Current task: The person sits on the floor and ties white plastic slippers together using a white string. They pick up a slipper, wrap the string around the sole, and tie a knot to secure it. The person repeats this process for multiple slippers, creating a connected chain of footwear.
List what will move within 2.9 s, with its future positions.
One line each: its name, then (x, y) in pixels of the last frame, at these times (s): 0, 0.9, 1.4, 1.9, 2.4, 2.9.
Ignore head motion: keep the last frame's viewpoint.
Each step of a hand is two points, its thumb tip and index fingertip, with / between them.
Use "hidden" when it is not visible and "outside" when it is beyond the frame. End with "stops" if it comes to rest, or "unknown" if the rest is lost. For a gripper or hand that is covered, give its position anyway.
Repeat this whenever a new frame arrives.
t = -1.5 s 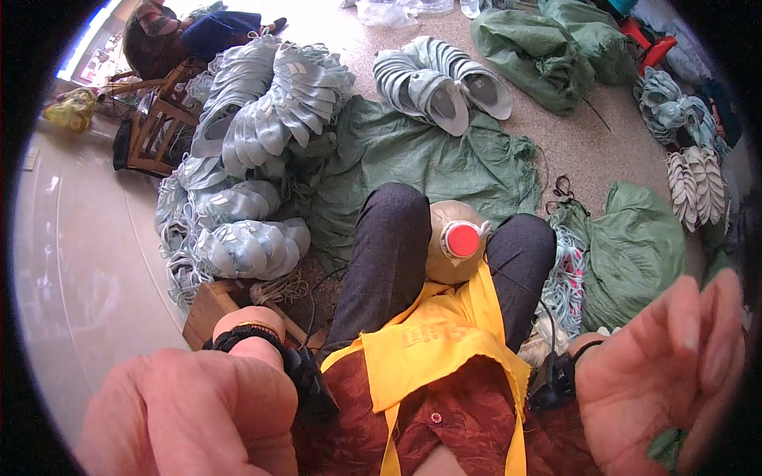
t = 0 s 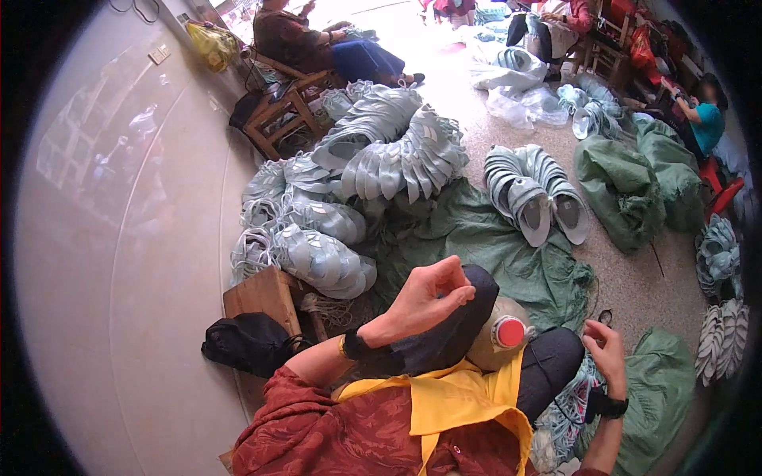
left hand: (470, 291)/(464, 291) (459, 290)/(449, 289) (461, 292)/(452, 291) (462, 290)/(452, 286) (464, 255)/(453, 251) (483, 270)/(472, 262)
right hand: (588, 339)/(589, 322) (657, 267)/(653, 263) (709, 279)/(707, 274) (631, 344)/(629, 336) (624, 337)/(622, 330) (606, 321)/(605, 311)

